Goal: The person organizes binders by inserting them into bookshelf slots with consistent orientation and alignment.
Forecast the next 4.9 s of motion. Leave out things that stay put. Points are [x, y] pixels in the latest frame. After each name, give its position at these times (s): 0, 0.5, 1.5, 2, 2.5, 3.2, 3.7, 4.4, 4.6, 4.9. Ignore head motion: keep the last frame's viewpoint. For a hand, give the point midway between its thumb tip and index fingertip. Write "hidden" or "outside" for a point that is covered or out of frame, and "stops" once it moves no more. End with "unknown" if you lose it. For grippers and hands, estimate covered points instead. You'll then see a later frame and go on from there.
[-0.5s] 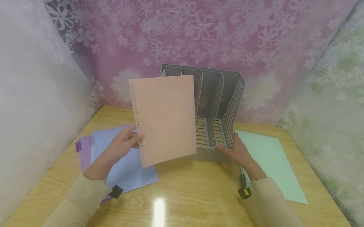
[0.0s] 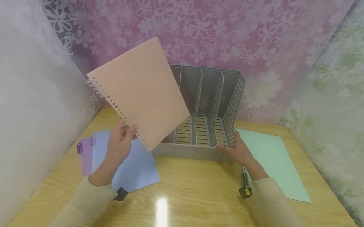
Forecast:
peach spiral notebook: [141, 93] [123, 73] [162, 78] [172, 84] [177, 87] [179, 91] [176, 93] [171, 98] stops
left hand: [140, 119] [135, 110] [162, 112] [176, 111] [180, 108] [181, 104] [180, 108] [178, 116] [177, 114] [180, 114]

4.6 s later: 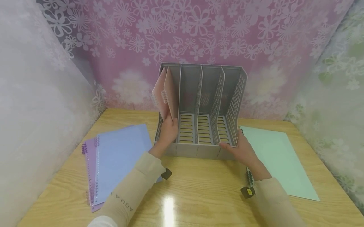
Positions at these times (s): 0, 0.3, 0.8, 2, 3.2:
left hand: [178, 113] [180, 112] [178, 113] [190, 120] [235, 157]

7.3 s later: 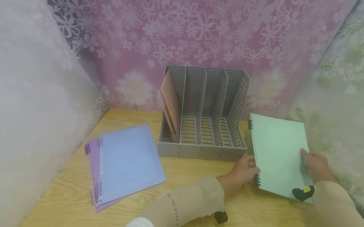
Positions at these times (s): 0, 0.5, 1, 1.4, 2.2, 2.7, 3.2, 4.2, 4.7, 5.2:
green spiral notebook: [280, 156] [279, 148] [266, 142] [255, 140] [233, 138] [221, 139] [214, 137] [204, 138] [194, 128] [184, 121]
left hand: [261, 163] [256, 158] [240, 153] [228, 150] [206, 147] [196, 147] [196, 141] [187, 144] [178, 139] [172, 133]
right hand: [310, 151] [306, 146] [293, 138] [285, 138] [265, 135] [253, 134] [247, 133] [238, 132] [240, 130] [235, 137]

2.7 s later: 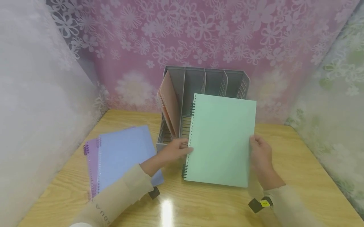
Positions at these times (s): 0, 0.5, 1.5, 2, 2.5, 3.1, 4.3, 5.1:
green spiral notebook: [221, 140] [213, 139] [203, 139] [193, 130] [183, 122] [170, 109] [179, 86] [185, 82]
left hand: [195, 148] [195, 142] [186, 145] [177, 140] [170, 134] [161, 125] [167, 118] [173, 111]
right hand: [253, 135] [247, 134] [238, 133] [240, 132] [235, 139] [232, 138] [234, 137] [238, 138]

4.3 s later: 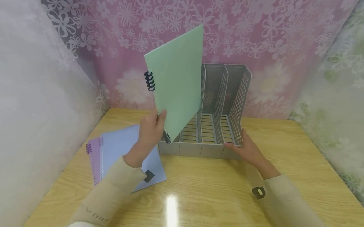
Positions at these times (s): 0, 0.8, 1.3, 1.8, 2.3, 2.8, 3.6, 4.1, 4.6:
green spiral notebook: [177, 83] [184, 79] [193, 83] [198, 86] [203, 88] [202, 92] [201, 97] [202, 99] [200, 100]
left hand: [167, 116] [173, 109] [184, 106] [195, 106] [202, 108] [202, 112] [201, 117] stops

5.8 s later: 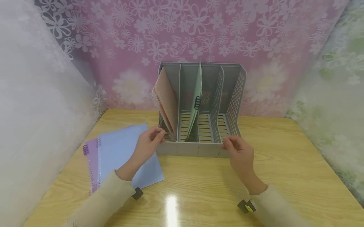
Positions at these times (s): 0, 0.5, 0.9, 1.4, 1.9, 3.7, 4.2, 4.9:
left hand: [170, 133] [157, 137] [140, 138] [122, 138] [110, 141] unknown
right hand: [228, 140] [200, 151] [187, 157] [177, 160] [174, 160] [168, 157] [166, 157] [161, 158]

